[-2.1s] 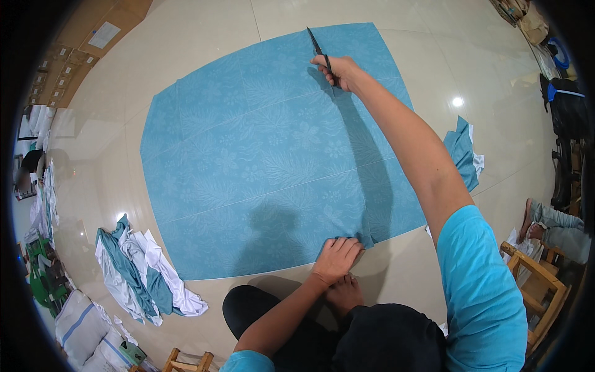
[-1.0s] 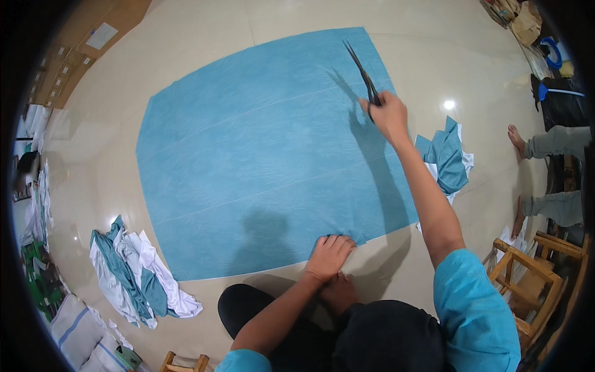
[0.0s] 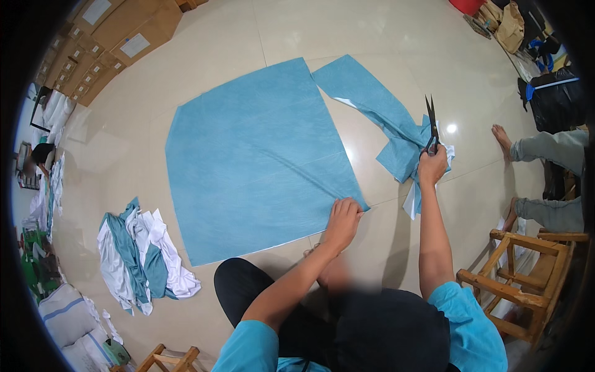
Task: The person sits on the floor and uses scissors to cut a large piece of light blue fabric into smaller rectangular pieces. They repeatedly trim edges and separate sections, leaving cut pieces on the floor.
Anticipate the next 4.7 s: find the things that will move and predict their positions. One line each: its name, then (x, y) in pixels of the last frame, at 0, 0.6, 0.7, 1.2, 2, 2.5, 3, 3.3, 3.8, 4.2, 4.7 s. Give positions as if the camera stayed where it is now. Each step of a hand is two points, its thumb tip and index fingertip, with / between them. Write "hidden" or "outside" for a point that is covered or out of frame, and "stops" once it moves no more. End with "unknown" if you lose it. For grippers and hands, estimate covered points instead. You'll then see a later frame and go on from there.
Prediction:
black scissors: (433, 130) (319, 91) (314, 84) (344, 74) (354, 74) (337, 84) (353, 159) (357, 162) (356, 250) (350, 249) (346, 246)
large light blue fabric sheet: (256, 163) (256, 164) (257, 163) (273, 150) (281, 144) (281, 145) (283, 147) (289, 149) (291, 156) stops
light blue fabric strip: (379, 104) (391, 111) stops
left hand: (360, 216)/(359, 211) (243, 209)/(231, 195) (230, 207)/(216, 193) (194, 131)/(175, 126) (181, 110)/(174, 107) (220, 162)/(208, 149) (239, 178)/(224, 164) (270, 202)/(249, 186) (310, 235)/(310, 234) (329, 233)/(334, 233) (329, 221)/(332, 227)
right hand: (424, 150)/(432, 146) (322, 111)/(333, 104) (318, 102)/(328, 95) (343, 88)/(354, 80) (351, 85)/(364, 80) (335, 97)/(350, 87) (351, 171)/(366, 160) (355, 177)/(371, 167) (355, 266)/(360, 276) (355, 254)/(350, 268) (341, 258)/(348, 267)

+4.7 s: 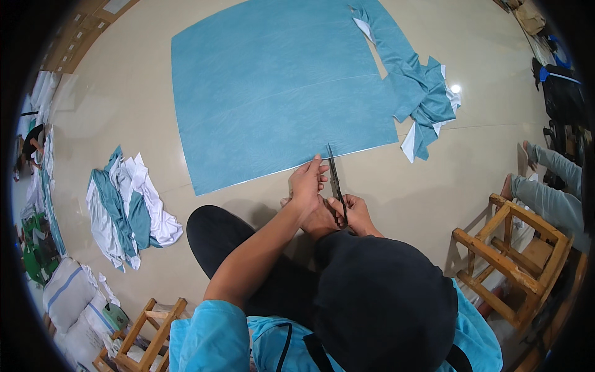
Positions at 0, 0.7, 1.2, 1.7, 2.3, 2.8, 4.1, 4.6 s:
black scissors: (336, 185) (335, 180) (336, 181) (336, 181) (336, 181) (337, 181) (334, 168) (334, 169)
right hand: (330, 198)/(338, 209) (330, 195)/(339, 207) (331, 195)/(339, 207) (331, 196)/(338, 207) (331, 197)/(340, 208) (332, 199)/(341, 209) (328, 183)/(337, 193) (328, 185)/(336, 194)

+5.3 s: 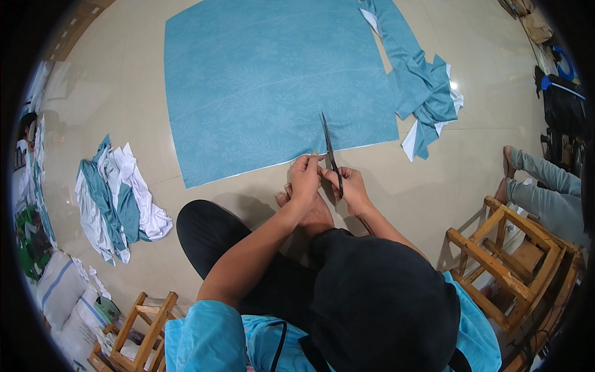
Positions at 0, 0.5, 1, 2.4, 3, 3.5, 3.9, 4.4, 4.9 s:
black scissors: (331, 153) (329, 148) (328, 148) (327, 136) (326, 134) (324, 124) (324, 124) (324, 119) (322, 109)
right hand: (324, 170)/(333, 180) (323, 163)/(331, 173) (322, 164)/(330, 175) (318, 151)/(327, 162) (319, 150)/(328, 160) (317, 138)/(328, 151) (316, 139)/(327, 150) (316, 135)/(327, 147) (314, 124)/(327, 136)

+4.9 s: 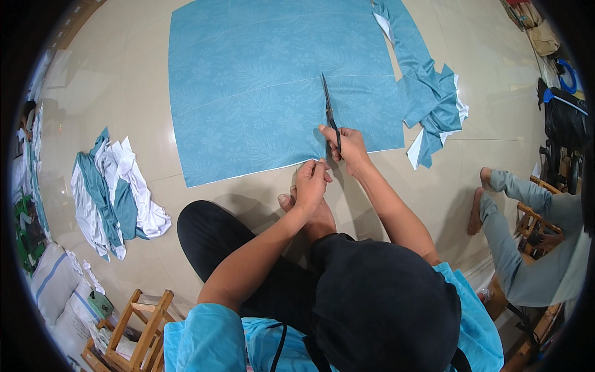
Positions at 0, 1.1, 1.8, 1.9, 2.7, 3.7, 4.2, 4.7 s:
black scissors: (330, 113) (328, 108) (328, 106) (328, 103) (326, 93) (324, 96) (324, 89) (323, 82)
right hand: (321, 127)/(333, 140) (320, 124)/(333, 137) (318, 122)/(331, 133) (318, 121)/(331, 132) (316, 107)/(329, 120) (313, 110)/(328, 122) (313, 102)/(327, 116) (312, 95)/(325, 108)

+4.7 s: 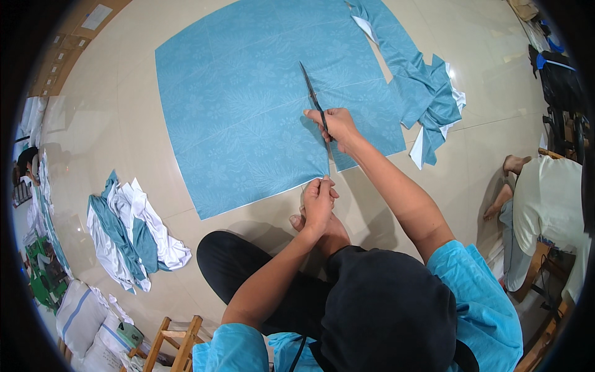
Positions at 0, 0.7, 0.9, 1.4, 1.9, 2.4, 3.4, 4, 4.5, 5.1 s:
black scissors: (314, 99) (314, 99) (312, 94) (310, 87) (311, 89) (309, 82) (307, 76) (306, 77) (305, 72) (302, 65)
right hand: (306, 113)/(321, 123) (305, 114)/(322, 123) (305, 108)/(320, 120) (301, 101)/(316, 111) (301, 103)/(318, 112) (300, 95)/(313, 106) (297, 89)/(309, 98) (295, 90)/(309, 99) (295, 84)/(307, 94) (291, 76)/(303, 85)

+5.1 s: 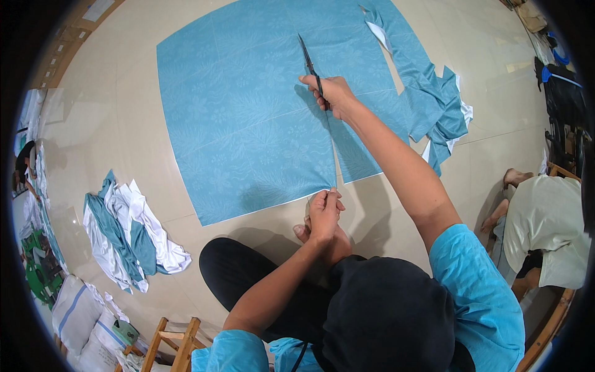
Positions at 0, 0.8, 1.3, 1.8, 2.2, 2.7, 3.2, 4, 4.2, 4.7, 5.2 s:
black scissors: (312, 70) (312, 71) (309, 55) (308, 56) (308, 57) (307, 50) (304, 43) (304, 45) (304, 46) (301, 36) (300, 35)
right hand: (300, 81)/(312, 91) (300, 82)/(313, 91) (296, 63)/(308, 75) (294, 64)/(307, 75) (294, 67)/(308, 75) (294, 56)/(306, 69) (291, 52)/(303, 62) (290, 56)/(303, 64) (291, 57)/(304, 65) (287, 42)/(299, 53) (286, 43)/(298, 51)

